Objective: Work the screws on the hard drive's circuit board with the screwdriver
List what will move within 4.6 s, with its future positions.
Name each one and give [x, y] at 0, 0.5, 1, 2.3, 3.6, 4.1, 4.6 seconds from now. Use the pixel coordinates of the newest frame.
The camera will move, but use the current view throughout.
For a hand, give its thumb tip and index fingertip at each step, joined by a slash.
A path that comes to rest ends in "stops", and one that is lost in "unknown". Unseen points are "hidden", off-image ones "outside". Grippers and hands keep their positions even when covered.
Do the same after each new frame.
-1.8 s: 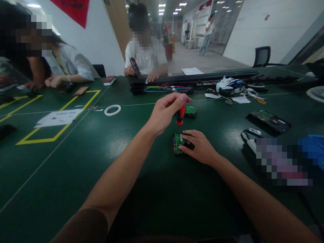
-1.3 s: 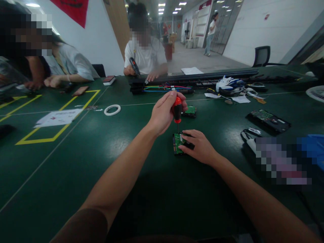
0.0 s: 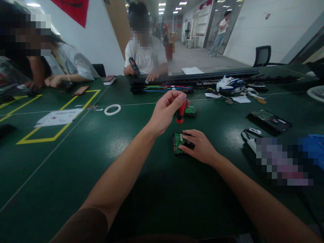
left hand: [185, 93]/[186, 98] [184, 93]/[186, 98] [181, 92]/[188, 96] [185, 93]/[185, 95] [181, 92]/[178, 99] [181, 94]/[181, 100] [180, 94]/[181, 98]

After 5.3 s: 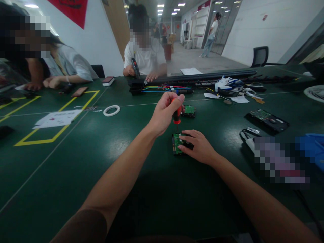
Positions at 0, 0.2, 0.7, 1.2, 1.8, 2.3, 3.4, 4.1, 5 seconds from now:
left hand: [183, 95]/[179, 101] [182, 94]/[180, 101] [180, 93]/[185, 99] [186, 94]/[183, 101] [183, 94]/[180, 100] [185, 95]/[182, 98] [187, 110]/[187, 99] [190, 112]/[184, 98] [186, 109]/[182, 99]

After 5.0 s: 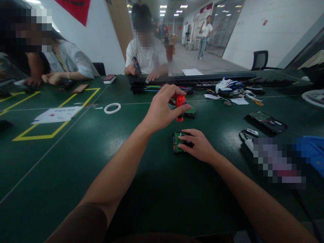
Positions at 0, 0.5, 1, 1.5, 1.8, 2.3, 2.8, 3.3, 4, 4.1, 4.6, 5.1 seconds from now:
left hand: [189, 107]/[185, 97] [188, 105]/[185, 96] [186, 105]/[190, 94] [187, 105]/[190, 95] [187, 105]/[192, 94] [186, 103]/[187, 96] [187, 100]/[185, 96] [186, 101]/[187, 95] [181, 100]/[183, 93] [180, 99]/[184, 91] [186, 106]/[184, 90] [182, 104]/[186, 91]

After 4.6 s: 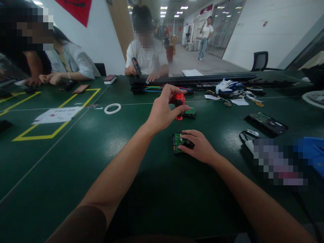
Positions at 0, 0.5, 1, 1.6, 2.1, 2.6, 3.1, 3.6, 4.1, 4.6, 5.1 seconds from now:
left hand: [187, 107]/[185, 91] [182, 105]/[187, 92] [180, 106]/[187, 91] [185, 105]/[186, 93] [185, 105]/[187, 92] [182, 102]/[187, 93] [178, 100]/[181, 91] [187, 106]/[184, 89] [178, 101]/[187, 90] [184, 104]/[182, 92] [183, 103]/[186, 91]

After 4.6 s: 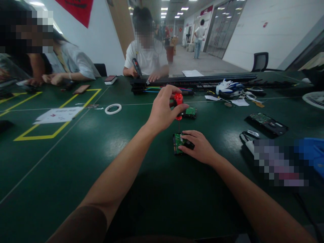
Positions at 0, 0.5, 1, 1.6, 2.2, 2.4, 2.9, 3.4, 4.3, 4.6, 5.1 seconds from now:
left hand: [185, 105]/[182, 93] [183, 104]/[187, 92] [181, 102]/[184, 92] [188, 106]/[187, 93] [180, 103]/[189, 90] [183, 104]/[190, 92] [185, 108]/[188, 94] stops

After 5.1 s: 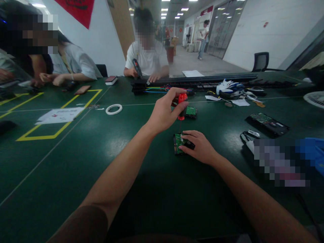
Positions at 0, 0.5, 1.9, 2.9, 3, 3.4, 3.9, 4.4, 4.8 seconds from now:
left hand: [185, 104]/[186, 94] [182, 103]/[187, 93] [182, 103]/[192, 91] [187, 106]/[188, 96] [188, 106]/[189, 96] [182, 103]/[191, 93] [190, 106]/[188, 96] stops

